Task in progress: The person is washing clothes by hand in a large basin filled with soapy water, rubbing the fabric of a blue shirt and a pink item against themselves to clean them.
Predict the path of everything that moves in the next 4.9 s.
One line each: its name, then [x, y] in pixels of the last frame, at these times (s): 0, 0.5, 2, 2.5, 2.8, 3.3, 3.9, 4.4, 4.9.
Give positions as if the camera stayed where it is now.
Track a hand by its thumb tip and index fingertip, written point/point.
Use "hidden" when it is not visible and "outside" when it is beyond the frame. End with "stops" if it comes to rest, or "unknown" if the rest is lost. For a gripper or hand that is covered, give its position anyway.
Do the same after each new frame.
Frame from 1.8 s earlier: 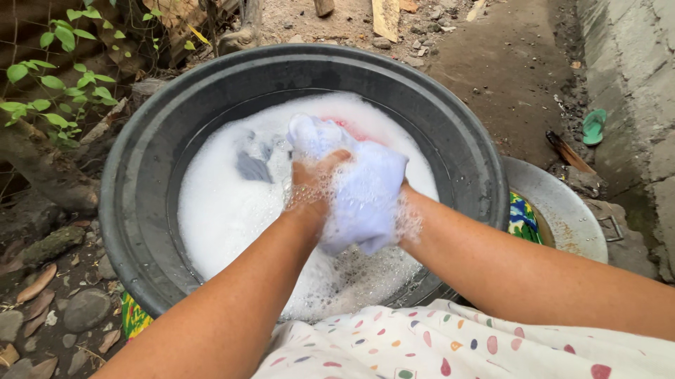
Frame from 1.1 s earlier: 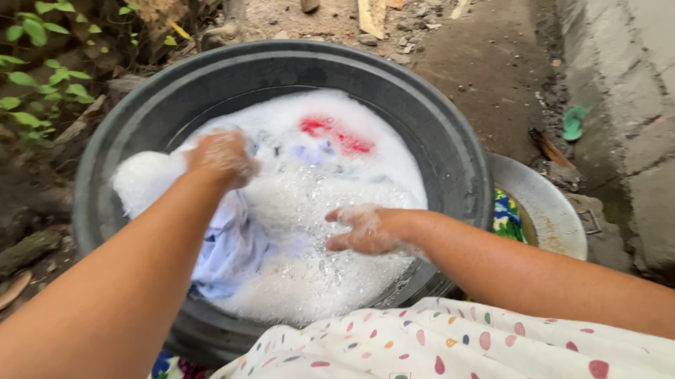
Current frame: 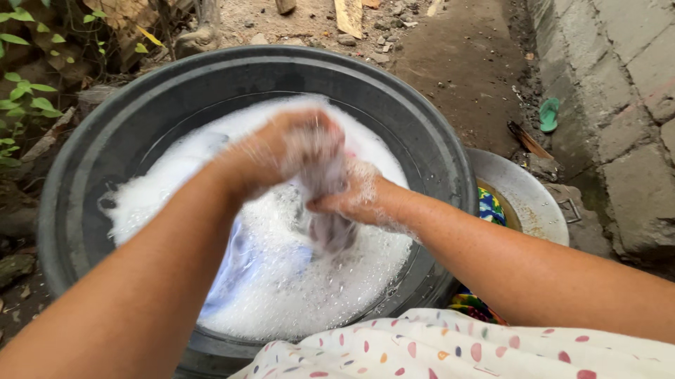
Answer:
pale pink garment: [327, 195] [300, 209] [314, 246] [324, 215] [319, 256] [312, 218] [321, 258] [298, 204] [331, 218]
left hand: [335, 146]/[336, 143] [262, 192]/[262, 192] [303, 175]/[311, 166] [331, 149]/[312, 126] [343, 154]/[348, 173] [289, 143]/[301, 152] [340, 158]/[333, 169] [250, 110]/[265, 127] [365, 149]/[358, 160]
right hand: [314, 209]/[315, 159] [321, 195]/[323, 175] [300, 194]/[305, 183] [350, 135]/[322, 149] [306, 171]/[287, 191] [305, 175]/[304, 191] [306, 175]/[288, 191] [300, 202]/[298, 208] [332, 152]/[322, 170]

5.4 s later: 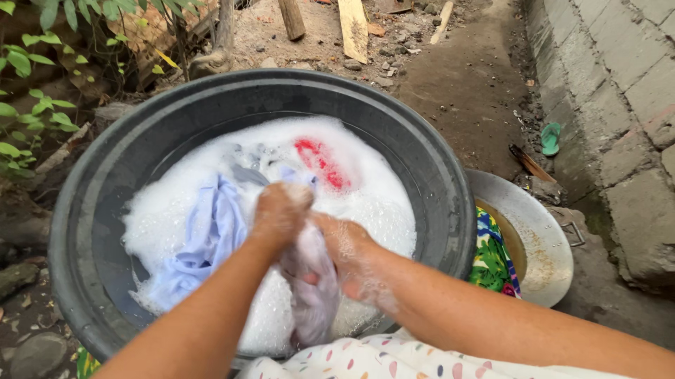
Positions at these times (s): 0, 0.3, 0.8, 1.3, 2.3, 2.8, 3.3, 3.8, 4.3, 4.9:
pale pink garment: [312, 279] [303, 258] [327, 272] [316, 242] [316, 295] [310, 253] [322, 206] [311, 285] [289, 235] [352, 256]
left hand: [312, 186]/[304, 188] [314, 174]/[315, 178] [361, 186]/[348, 201] [302, 157]/[309, 184] [341, 163]/[336, 167] [302, 156]/[306, 163] [290, 140]/[298, 141] [305, 150]/[320, 169] [273, 119]/[279, 129] [378, 149]/[368, 190]
right hand: [300, 220]/[293, 235] [309, 206]/[307, 220] [327, 199]/[310, 211] [313, 199]/[310, 196] [311, 203]/[292, 218] [306, 207]/[308, 211] [353, 152]/[333, 153] [314, 204]/[290, 212] [293, 215]/[293, 221] [324, 181]/[291, 199]

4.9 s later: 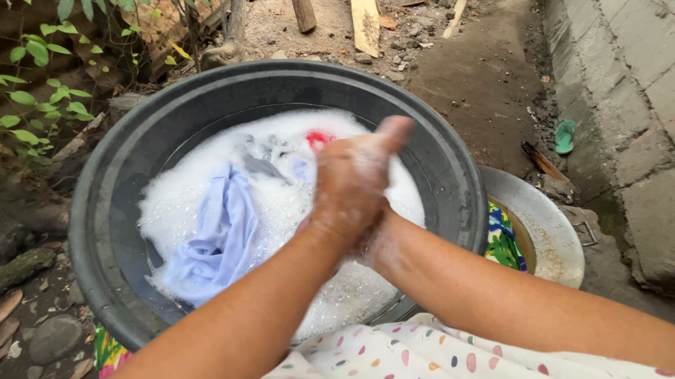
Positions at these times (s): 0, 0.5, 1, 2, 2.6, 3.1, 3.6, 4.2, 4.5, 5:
pale pink garment: [364, 244] [318, 253] [335, 200] [321, 184] [321, 239] [328, 201] [341, 251] [336, 225] [337, 210] [335, 224]
left hand: [394, 136]/[382, 178] [329, 151]/[317, 167] [347, 187]/[337, 199] [319, 148]/[311, 153] [322, 178]/[321, 183] [332, 184]/[319, 184] [353, 157]/[339, 173] [337, 180]/[345, 192] [334, 169]/[326, 174] [331, 210]/[297, 214]
right hand: [337, 169]/[303, 186] [310, 195]/[284, 237] [366, 122]/[335, 136] [382, 119]/[369, 130] [331, 211]/[328, 220] [386, 138]/[366, 147] [320, 196]/[303, 207] [360, 163]/[333, 209] [355, 162]/[331, 168] [390, 167]/[376, 175]

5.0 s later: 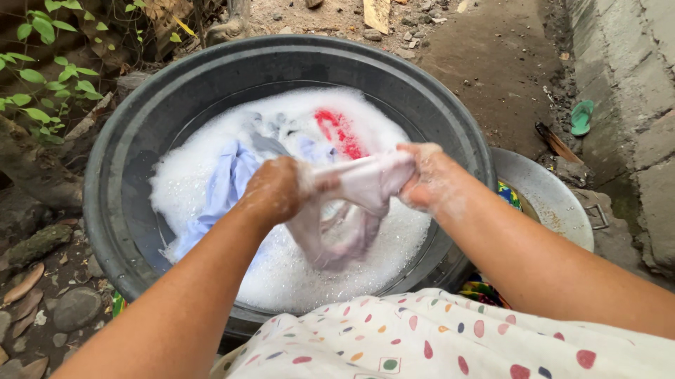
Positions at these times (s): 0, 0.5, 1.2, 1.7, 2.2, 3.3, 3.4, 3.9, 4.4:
pale pink garment: [343, 200] [345, 241] [350, 189] [341, 247] [334, 214] [326, 232] [331, 228] [349, 154] [363, 165]
left hand: [339, 186]/[305, 190] [355, 133]/[353, 157] [338, 136]/[334, 148] [356, 126]/[351, 139] [325, 159]/[326, 158] [328, 144]/[336, 150] [334, 126]/[339, 138] [345, 200]/[331, 194] [368, 144]/[365, 150]
right hand: [399, 144]/[384, 152] [334, 186]/[326, 186] [389, 113]/[360, 129] [333, 163]/[305, 181] [354, 145]/[334, 165] [335, 182]/[327, 182] [338, 179]/[328, 175] [382, 82]/[375, 97] [359, 109]/[340, 117]

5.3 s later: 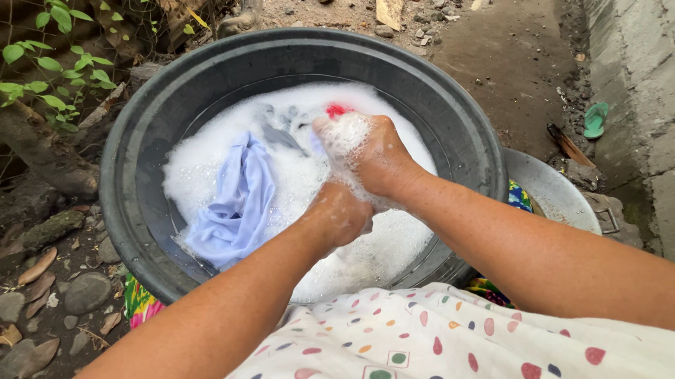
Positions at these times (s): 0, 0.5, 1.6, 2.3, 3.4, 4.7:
pale pink garment: [353, 181] [339, 214] [356, 244] [362, 212] [360, 166] [347, 151]
left hand: [372, 217]/[369, 217] [348, 235]/[348, 227] [390, 136]/[387, 141] [376, 183]/[371, 158] [350, 111]/[367, 139] [373, 161]/[369, 172]
right hand: [318, 132]/[327, 147] [335, 179]/[340, 184] [347, 162]/[333, 174] [359, 168]/[354, 157] [380, 167]/[357, 156] [316, 64]/[330, 102]

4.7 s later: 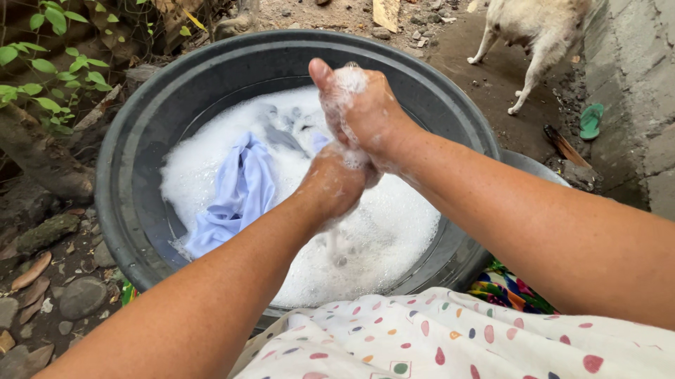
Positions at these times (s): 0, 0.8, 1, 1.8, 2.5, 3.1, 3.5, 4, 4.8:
pale pink garment: [353, 158] [224, 170] [222, 175] [211, 192] stops
grey garment: hidden hidden hidden hidden [325, 111] [348, 190] [369, 211] [354, 215] [339, 260]
left hand: [375, 166]/[371, 177] [229, 172]/[210, 160] [234, 174]/[212, 154] [335, 227]/[327, 206] [324, 24]/[344, 45] [345, 128]/[345, 125] [402, 142]/[379, 140] [351, 159]/[346, 178] [370, 153]/[377, 142]
right hand: [319, 69]/[333, 106] [269, 184]/[279, 118] [273, 199]/[279, 136] [273, 244]/[296, 152] [328, 170]/[321, 154] [344, 116]/[329, 122] [364, 141]/[345, 150] [343, 219]/[352, 191] [342, 177]/[323, 193]

